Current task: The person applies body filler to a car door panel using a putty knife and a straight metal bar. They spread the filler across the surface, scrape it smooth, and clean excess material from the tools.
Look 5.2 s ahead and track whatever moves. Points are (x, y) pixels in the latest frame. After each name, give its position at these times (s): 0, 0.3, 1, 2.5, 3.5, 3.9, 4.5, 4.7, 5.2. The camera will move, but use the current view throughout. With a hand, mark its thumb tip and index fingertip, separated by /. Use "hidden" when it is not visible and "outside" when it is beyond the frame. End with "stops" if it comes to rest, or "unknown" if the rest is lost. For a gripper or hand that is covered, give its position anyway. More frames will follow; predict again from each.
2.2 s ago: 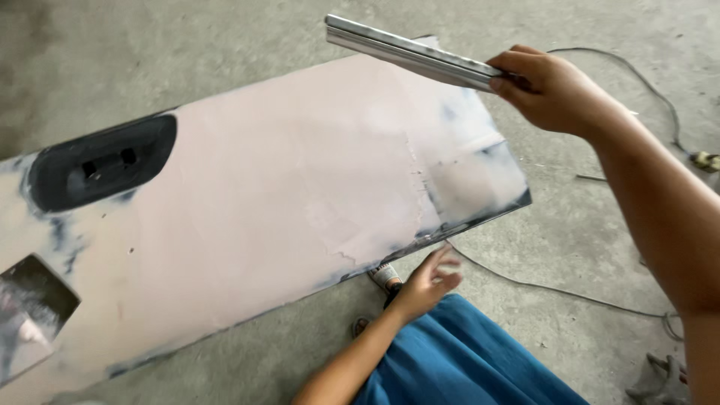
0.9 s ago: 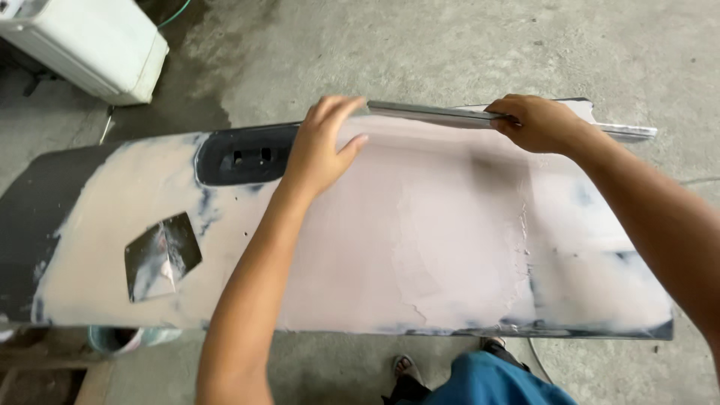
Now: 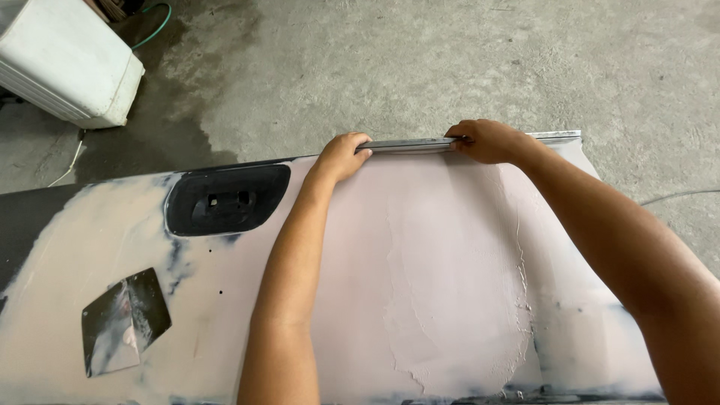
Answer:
long straight metal bar: (467, 141) (467, 178) outside (483, 145) outside outside (468, 154) (462, 155) (458, 191)
left hand: (370, 153)/(369, 145) (364, 191)/(362, 181) outside (397, 153)/(395, 145) outside outside/(354, 403) (373, 151)/(374, 143) (372, 157)/(373, 149) (356, 194)/(354, 181)
right hand: (454, 145)/(450, 136) (453, 184)/(448, 173) outside/(469, 397) (504, 154)/(500, 143) outside/(501, 402) outside/(514, 403) (483, 159)/(480, 146) (478, 161)/(474, 150) (479, 200)/(469, 189)

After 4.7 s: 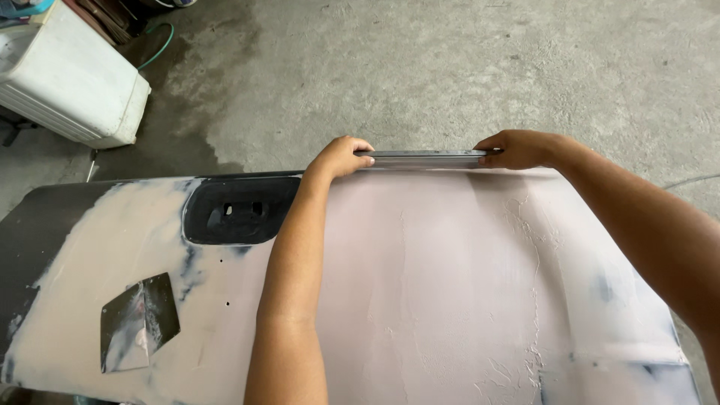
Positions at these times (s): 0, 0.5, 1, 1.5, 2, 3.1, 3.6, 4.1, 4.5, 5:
long straight metal bar: (464, 159) (460, 196) (465, 364) outside (532, 185) (522, 210) (525, 372) outside (612, 257) (584, 157)
left hand: (372, 164)/(373, 156) (357, 203)/(355, 190) (329, 359)/(332, 347) outside (418, 187)/(416, 176) (410, 224)/(407, 214) (387, 394)/(388, 379) outside (465, 252)/(463, 236) (479, 157)/(475, 146)
right hand: (480, 164)/(476, 153) (481, 204)/(471, 193) (482, 380)/(455, 352) outside (538, 192)/(534, 177) (536, 217)/(528, 205) (535, 383)/(519, 356) outside (609, 260)/(604, 245) (581, 157)/(578, 149)

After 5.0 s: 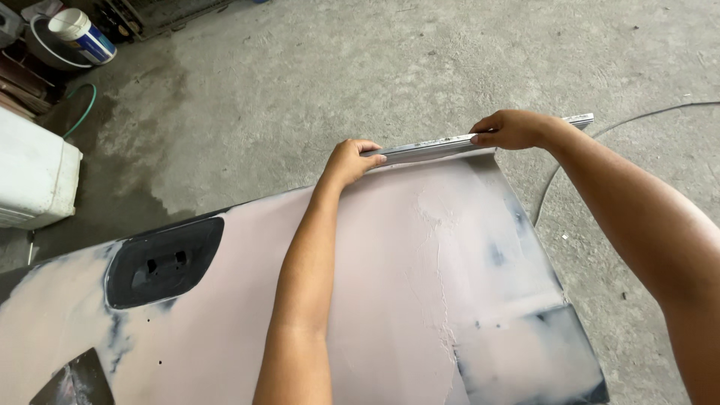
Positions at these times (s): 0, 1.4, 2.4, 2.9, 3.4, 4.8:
long straight metal bar: (475, 141) outside (469, 143) (467, 149) (500, 275) (476, 284)
left hand: (384, 162)/(380, 152) outside (377, 165)/(374, 159) (378, 176)/(373, 169) (383, 309)/(380, 293) (381, 309)/(379, 295)
right hand: (473, 142)/(473, 134) outside (458, 149)/(455, 140) (459, 156)/(455, 148) (492, 283)/(479, 267) (505, 284)/(503, 264)

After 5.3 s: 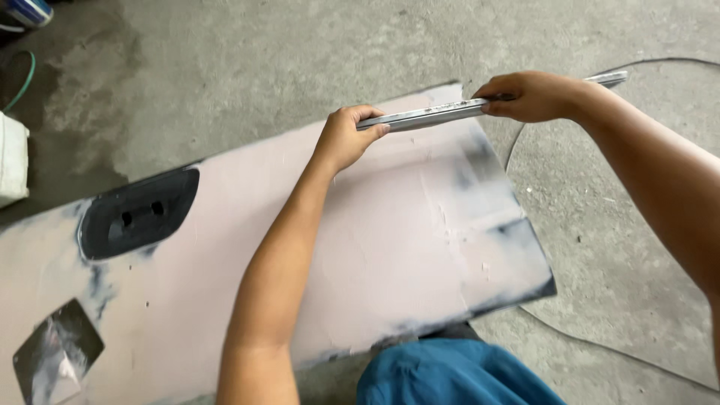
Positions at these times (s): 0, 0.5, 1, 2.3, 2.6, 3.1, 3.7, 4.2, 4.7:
long straight metal bar: (491, 105) (487, 70) (494, 83) (521, 101) (486, 66) (488, 76) (550, 246) (585, 310) (486, 70)
left hand: (389, 129)/(387, 124) (404, 93)/(401, 88) (410, 115)/(406, 109) (411, 124)/(409, 115) (400, 87)/(397, 83) (401, 102)/(398, 97) (430, 302)/(432, 282) (440, 338)/(441, 317) (398, 87)/(396, 80)
right hand: (484, 112)/(477, 100) (480, 75)/(474, 68) (486, 95)/(478, 91) (497, 112)/(486, 105) (465, 72)/(460, 68) (468, 86)/(464, 85) (527, 274)/(503, 257) (556, 325)/(527, 292) (459, 77)/(453, 72)

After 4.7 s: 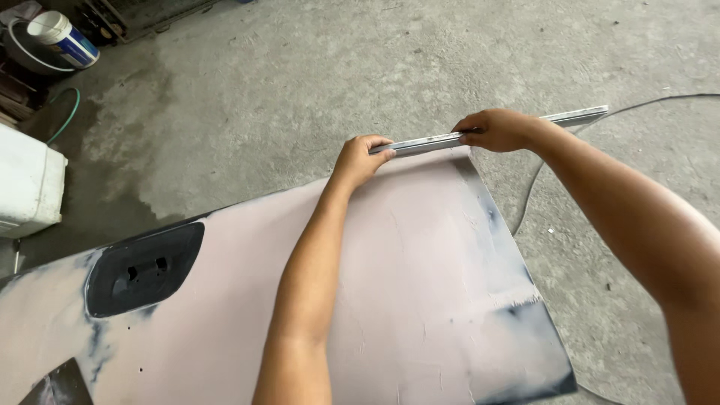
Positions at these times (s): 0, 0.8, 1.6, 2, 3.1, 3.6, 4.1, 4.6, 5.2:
long straight metal bar: (486, 135) (502, 212) outside (528, 157) (519, 127) (555, 189) (609, 302) (558, 175) (494, 130)
left hand: (397, 152)/(395, 144) (397, 250)/(396, 235) outside (425, 173)/(422, 164) (430, 154)/(427, 147) (449, 218)/(448, 204) (485, 345)/(486, 327) (439, 192)/(437, 183) (413, 150)/(408, 145)
right hand: (459, 140)/(454, 133) (477, 222)/(465, 212) outside (495, 162)/(487, 155) (492, 139)/(484, 137) (521, 204)/(511, 194) (569, 326)/(541, 303) (514, 187)/(503, 180) (458, 139)/(454, 136)

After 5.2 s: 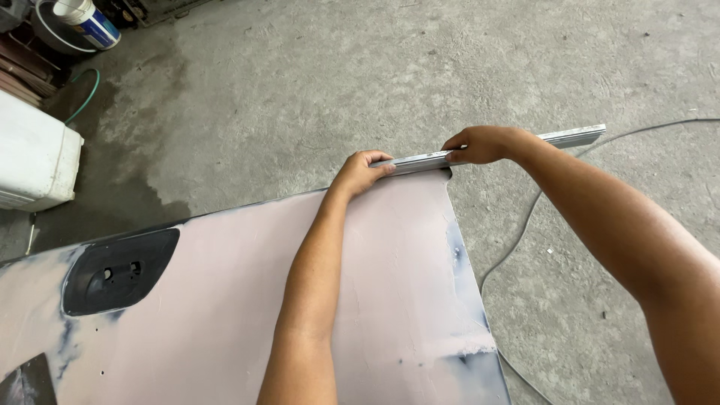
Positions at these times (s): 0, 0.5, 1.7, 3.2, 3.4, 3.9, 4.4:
long straight metal bar: (486, 153) (502, 193) (530, 174) (612, 356) (624, 392) (524, 153) (509, 148)
left hand: (397, 168)/(394, 162) (398, 216)/(396, 206) (419, 189)/(419, 180) (468, 390)/(473, 371) (471, 401)/(472, 377) (423, 168)/(422, 160) (418, 169)/(416, 164)
right hand: (447, 159)/(445, 154) (460, 206)/(457, 197) (486, 183)/(478, 172) (555, 381)/(531, 350) (555, 389)/(536, 365) (475, 162)/(471, 153) (466, 160)/(463, 154)

